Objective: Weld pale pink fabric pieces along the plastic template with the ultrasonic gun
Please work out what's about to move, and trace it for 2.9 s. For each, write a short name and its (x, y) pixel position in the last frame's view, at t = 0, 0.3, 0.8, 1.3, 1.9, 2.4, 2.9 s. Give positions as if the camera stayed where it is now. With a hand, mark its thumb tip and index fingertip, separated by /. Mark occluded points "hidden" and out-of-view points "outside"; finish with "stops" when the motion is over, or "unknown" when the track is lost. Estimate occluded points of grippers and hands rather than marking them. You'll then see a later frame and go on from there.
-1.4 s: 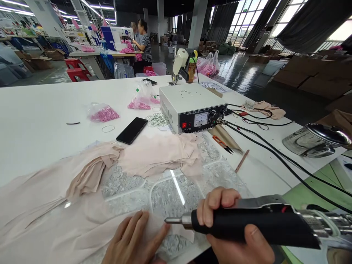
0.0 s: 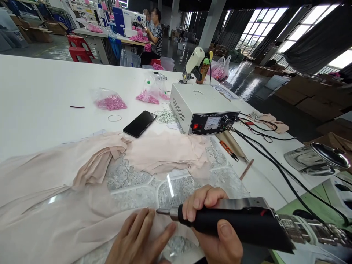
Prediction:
black ultrasonic welding gun: (231, 221) (227, 219) (271, 233) (273, 225) outside stops
sheer pale pink fabric piece: (98, 236) (99, 235) (97, 236) (108, 246) outside outside (15, 252)
left hand: (168, 262)/(175, 225) (168, 261)/(175, 225) (162, 261)/(172, 225) (142, 212)/(139, 216) (128, 220)/(118, 233) (129, 235)/(117, 245) outside/(25, 197)
right hand: (223, 220)/(208, 208) (220, 219)/(205, 208) (247, 216)/(231, 202) (231, 219)/(227, 201) (148, 243)/(152, 250) (144, 254)/(156, 253) (115, 198)/(109, 198)

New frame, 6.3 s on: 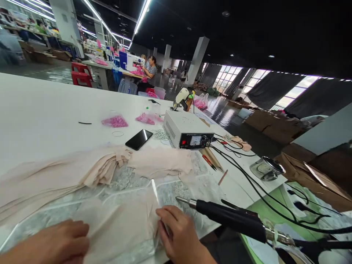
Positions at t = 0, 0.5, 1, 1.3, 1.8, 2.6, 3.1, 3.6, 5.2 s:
sheer pale pink fabric piece: (118, 231) (127, 222) (134, 214) (135, 218) (134, 215) (135, 210) (134, 210) (132, 202) (136, 198)

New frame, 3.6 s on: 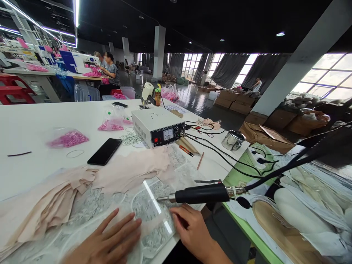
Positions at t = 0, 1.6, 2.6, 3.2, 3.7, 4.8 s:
sheer pale pink fabric piece: (99, 236) (108, 226) (105, 230) (110, 224) stops
left hand: (126, 251)/(144, 237) (142, 254)/(158, 235) (147, 240)/(161, 225) (140, 243)/(158, 231) (140, 244)/(157, 232) (142, 238)/(158, 226)
right hand: (175, 213)/(168, 213) (173, 226)/(159, 212) (177, 221)/(165, 218) (173, 229)/(161, 218) (176, 228)/(161, 216) (177, 227)/(162, 217)

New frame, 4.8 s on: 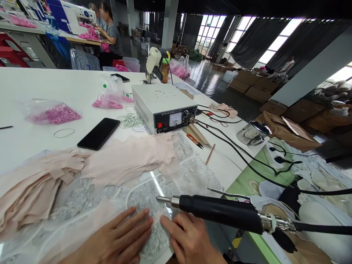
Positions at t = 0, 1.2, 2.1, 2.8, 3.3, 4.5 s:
black ultrasonic welding gun: (219, 210) (222, 209) (227, 225) (224, 226) (218, 225) (226, 231)
sheer pale pink fabric piece: (96, 224) (82, 237) (85, 234) (84, 233) (84, 233) (80, 230)
right hand: (176, 232)/(161, 219) (231, 204)/(213, 191) (229, 220)/(213, 210) (222, 219)/(210, 209) (213, 216)/(202, 210) (217, 224)/(206, 212)

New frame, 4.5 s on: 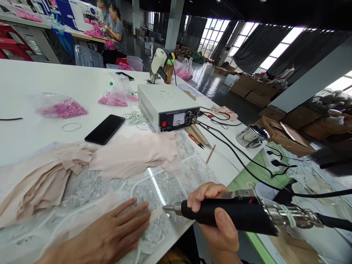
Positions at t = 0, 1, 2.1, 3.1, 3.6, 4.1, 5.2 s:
black ultrasonic welding gun: (228, 213) (226, 216) (211, 216) (222, 219) (222, 219) (223, 220) (219, 228)
sheer pale pink fabric piece: (91, 216) (86, 218) (85, 219) (83, 221) (83, 221) (83, 222) (82, 227)
left hand: (137, 235)/(156, 222) (123, 235)/(152, 232) (124, 234)/(149, 229) (127, 232)/(149, 225) (127, 232)/(152, 225) (133, 234)/(152, 224) (134, 237)/(150, 225)
right hand: (220, 210)/(209, 200) (220, 210)/(209, 201) (203, 212)/(194, 205) (216, 214)/(205, 205) (215, 212)/(204, 204) (216, 217)/(205, 206) (211, 223)/(199, 213)

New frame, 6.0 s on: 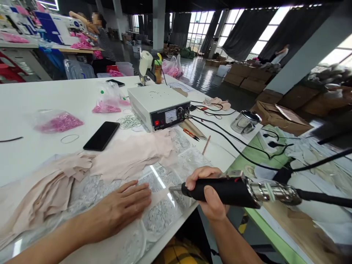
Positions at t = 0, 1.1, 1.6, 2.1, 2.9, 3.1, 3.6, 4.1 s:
black ultrasonic welding gun: (220, 191) (220, 180) (219, 178) (217, 177) (214, 176) (215, 183) (207, 195) (203, 194)
sheer pale pink fabric piece: (105, 241) (113, 226) (115, 224) (116, 222) (113, 222) (110, 225) (108, 227) (108, 228)
left hand: (139, 209)/(153, 202) (146, 219)/(144, 212) (142, 217)/(138, 214) (144, 219)/(136, 213) (145, 214)/(138, 212) (144, 215)/(137, 212) (139, 223)/(137, 212) (141, 224)/(137, 213)
right hand: (208, 187)/(203, 178) (208, 175)/(203, 170) (206, 173)/(202, 169) (207, 173)/(202, 168) (205, 172)/(200, 167) (207, 179)/(202, 172) (200, 192)/(192, 183) (194, 191)/(188, 185)

